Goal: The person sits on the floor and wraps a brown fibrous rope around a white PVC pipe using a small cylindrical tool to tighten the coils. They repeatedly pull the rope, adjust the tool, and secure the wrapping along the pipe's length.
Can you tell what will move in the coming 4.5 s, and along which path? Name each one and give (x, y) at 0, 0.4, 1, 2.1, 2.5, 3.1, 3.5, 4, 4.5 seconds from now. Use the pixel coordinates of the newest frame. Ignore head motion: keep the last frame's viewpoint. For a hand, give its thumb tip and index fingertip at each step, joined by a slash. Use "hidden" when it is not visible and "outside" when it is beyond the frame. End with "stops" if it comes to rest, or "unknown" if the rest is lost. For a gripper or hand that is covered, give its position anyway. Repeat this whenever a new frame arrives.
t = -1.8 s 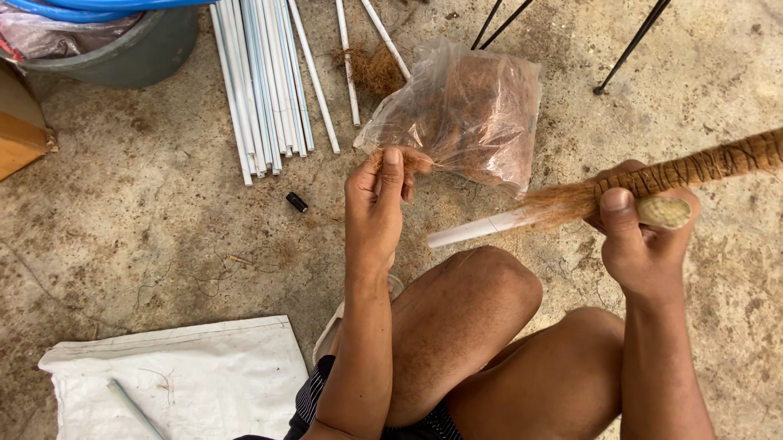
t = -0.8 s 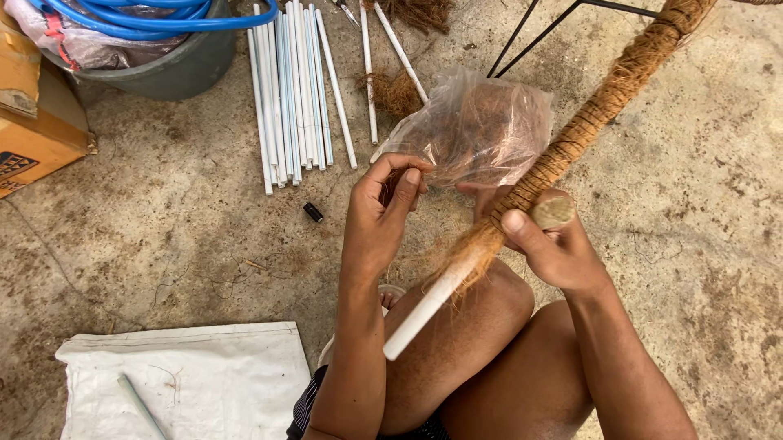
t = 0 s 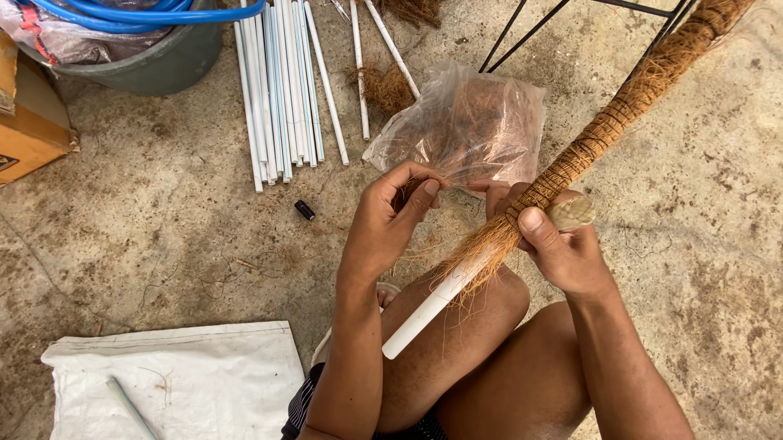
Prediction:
coir-wrapped white PVC pipe: (581, 152) (578, 151) (599, 162) (630, 178) (585, 153) (599, 150) (598, 151) (585, 160) (583, 143)
small beige spool tube: (570, 215) (571, 212) (598, 212) (653, 207) (577, 209) (591, 202) (590, 203) (581, 214) (554, 200)
small tuft of brown coir fibre: (414, 191) (417, 189) (394, 177) (319, 156) (345, 158) (400, 161) (405, 175) (433, 174) (426, 204)
left hand: (436, 188)/(442, 189) (439, 188)/(445, 190) (411, 171)/(419, 170) (323, 154)/(331, 141) (342, 149)/(363, 185) (404, 166)/(414, 135) (399, 172)/(412, 159) (428, 177)/(425, 173) (444, 199)/(447, 189)
right hand: (524, 215)/(508, 242) (528, 215)/(504, 235) (558, 217)/(523, 224) (603, 204)/(570, 222) (526, 202)/(554, 242) (542, 194)/(528, 199) (542, 200)/(548, 225) (533, 212)/(516, 230) (513, 190)/(528, 223)

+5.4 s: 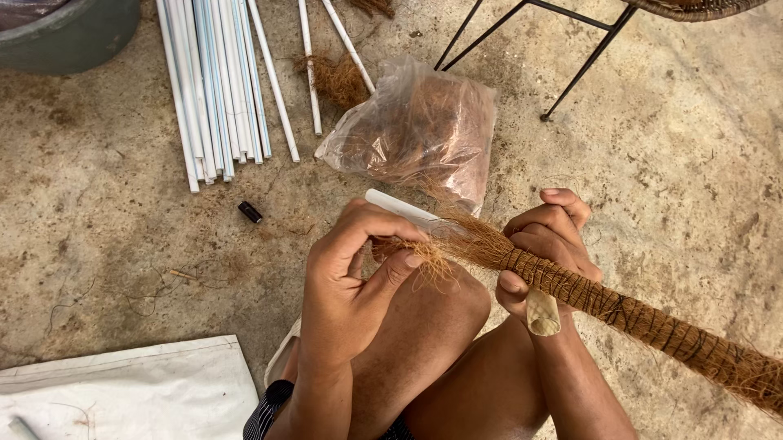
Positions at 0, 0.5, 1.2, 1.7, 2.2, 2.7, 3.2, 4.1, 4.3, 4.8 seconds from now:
coir-wrapped white PVC pipe: (599, 302) (609, 239) (597, 203) (601, 200) (598, 201) (595, 196) (582, 201) (576, 199) stops
small beige spool tube: (542, 310) (582, 272) (577, 239) (575, 243) (574, 245) (571, 239) (551, 248) (546, 246) stops
small tuft of brown coir fibre: (414, 255) (403, 242) (401, 233) (414, 237) (430, 266) (446, 258) (438, 244) (440, 247) (441, 245) (451, 250)
left hand: (421, 255)/(416, 236) (419, 247)/(408, 234) (401, 223)/(400, 216) (417, 234)/(425, 232) (432, 259)/(450, 244) (450, 255)/(454, 233) (460, 245)/(441, 217) (463, 238)/(444, 230) (464, 253)/(455, 220) (456, 233)/(450, 231)
right hand: (504, 272)/(507, 237) (545, 242)/(527, 238) (536, 210)/(519, 225) (530, 217)/(517, 233) (527, 220)/(512, 234) (526, 213)/(515, 236) (502, 227)/(496, 239) (497, 225)/(494, 234) stops

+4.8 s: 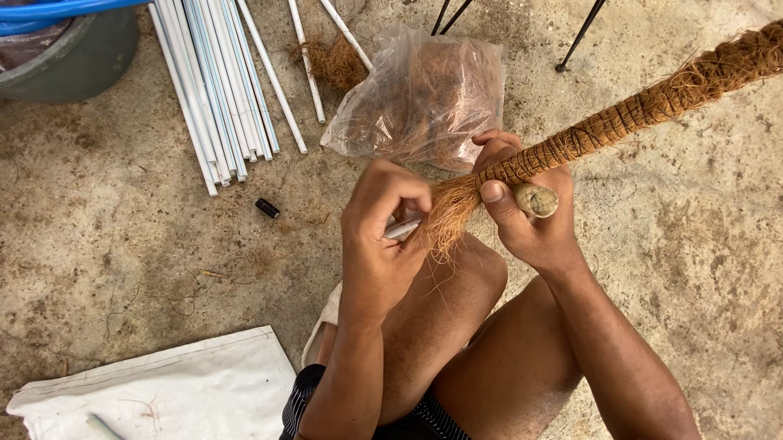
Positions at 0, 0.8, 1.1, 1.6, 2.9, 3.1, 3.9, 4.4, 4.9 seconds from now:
coir-wrapped white PVC pipe: (565, 145) (561, 107) (567, 100) (567, 102) (571, 148) (572, 145) (551, 171) (548, 165) (570, 167)
small beige spool tube: (535, 199) (539, 159) (544, 154) (547, 154) (591, 197) (592, 192) (573, 227) (566, 226) (586, 230)
small tuft of brown coir fibre: (438, 220) (449, 200) (428, 182) (423, 187) (369, 167) (369, 158) (422, 182) (426, 178) (416, 175)
left hand: (444, 202)/(434, 200) (447, 201)/(450, 184) (431, 195)/(409, 150) (440, 196)/(437, 176) (386, 171)/(377, 167) (381, 170)/(392, 163) (414, 183)/(426, 168) (437, 190)/(444, 173) (428, 183)/(432, 166)
right hand: (480, 183)/(483, 197) (494, 147)/(472, 151) (502, 142)/(478, 149) (503, 142)/(479, 154) (549, 209)/(513, 236) (545, 200)/(512, 222) (524, 240)/(509, 268) (521, 237)/(507, 260) (534, 245)/(512, 263)

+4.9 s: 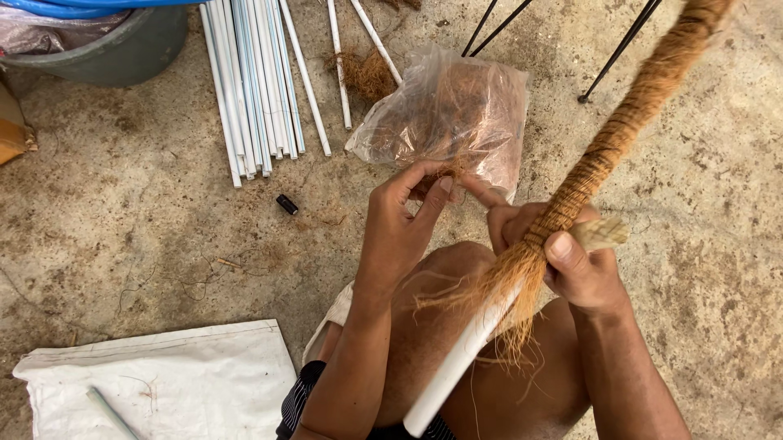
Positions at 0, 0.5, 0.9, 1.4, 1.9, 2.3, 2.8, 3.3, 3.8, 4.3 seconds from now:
coir-wrapped white PVC pipe: (587, 175) (565, 182) (541, 185) (538, 167) (557, 155) (558, 153) (569, 157) (571, 159) (578, 159) (571, 158)
small beige spool tube: (599, 233) (576, 239) (549, 243) (550, 223) (586, 194) (593, 186) (606, 188) (612, 187) (619, 189) (613, 189)
small tuft of brown coir fibre: (440, 180) (449, 181) (431, 211) (434, 213) hidden hidden hidden hidden hidden hidden
left hand: (451, 188)/(456, 173) (453, 189)/(462, 171) (457, 210)/(472, 191) (460, 211)/(475, 193) (471, 207)/(482, 191) (475, 201)/(491, 191) (468, 194)/(482, 182) (468, 188)/(483, 178) stops
right hand: (550, 242)/(527, 265) (520, 247)/(519, 272) (499, 254)/(511, 263) (506, 232)/(503, 250) (554, 203)/(523, 242) (569, 192)/(535, 236) (589, 187)/(555, 231) (592, 185)/(550, 233) (609, 183)/(552, 238) (594, 186)/(556, 239)

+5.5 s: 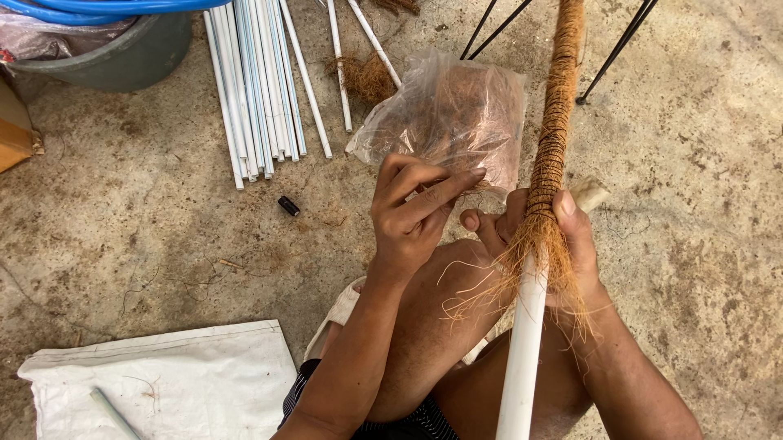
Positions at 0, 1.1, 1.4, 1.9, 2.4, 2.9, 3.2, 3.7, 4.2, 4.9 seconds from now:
coir-wrapped white PVC pipe: (548, 163) (555, 162) (572, 168) (601, 159) (599, 142) (627, 158) (632, 154) (626, 155) (625, 160) (619, 161)
small beige spool tube: (589, 196) (592, 199) (611, 199) (632, 198) (582, 197) (619, 201) (623, 198) (624, 195) (627, 199) (621, 200)
small tuft of brown coir fibre: (471, 183) (470, 184) (466, 181) (399, 134) (401, 180) (415, 209) (405, 192) (385, 167) (384, 166) (388, 158)
left hand: (461, 186)/(473, 175) (462, 188)/(470, 177) (461, 187)/(468, 174) (405, 147)/(405, 134) (406, 193)/(406, 175) (428, 219)/(432, 206) (408, 184)/(421, 184) (384, 164)/(402, 176) (379, 163)/(404, 177) (396, 171)/(410, 180)
right hand: (570, 190)/(535, 243) (572, 199)/(528, 249) (592, 195)/(548, 248) (591, 197)/(549, 232) (535, 182)/(533, 208) (572, 177)/(559, 163) (579, 172)/(574, 144) (579, 170)/(573, 149) (579, 170)/(569, 196) (575, 173)/(564, 205)

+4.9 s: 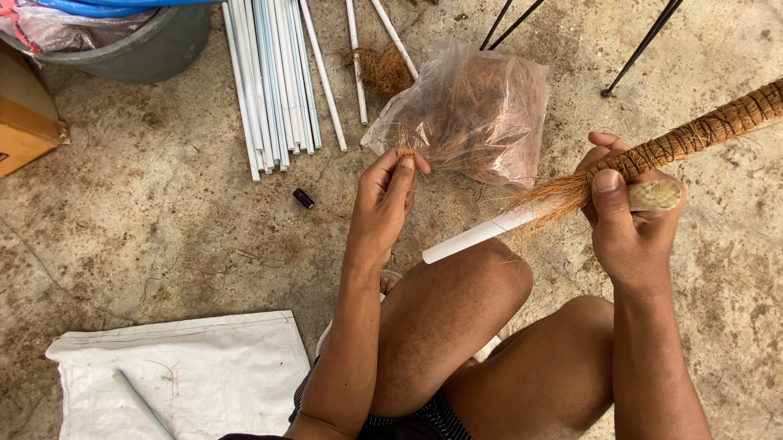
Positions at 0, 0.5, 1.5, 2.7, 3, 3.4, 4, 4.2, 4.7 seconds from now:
coir-wrapped white PVC pipe: (651, 154) (647, 154) (633, 151) (597, 152) (576, 157) (571, 156) (581, 133) stops
small beige spool tube: (652, 196) (647, 196) (616, 199) (576, 203) (554, 210) (548, 209) (565, 170) stops
small tuft of brown coir fibre: (405, 149) (403, 159) (476, 223) (459, 252) (453, 231) (453, 221) (408, 209) (504, 203) (502, 181)
left hand: (413, 163)/(428, 171) (390, 163)/(422, 175) (488, 236)/(483, 216) (457, 263)/(459, 204) (474, 249)/(469, 193) (483, 235)/(472, 180) (414, 195)/(415, 199) (524, 207)/(516, 203) (517, 189)/(510, 182)
right hand: (602, 167)/(588, 200) (596, 164)/(590, 212) (567, 173)/(573, 210) (531, 186)/(539, 209) (510, 192)/(522, 211) (506, 194)/(516, 210) (530, 156)/(538, 199) (525, 158)/(518, 186) (527, 158)/(534, 202)

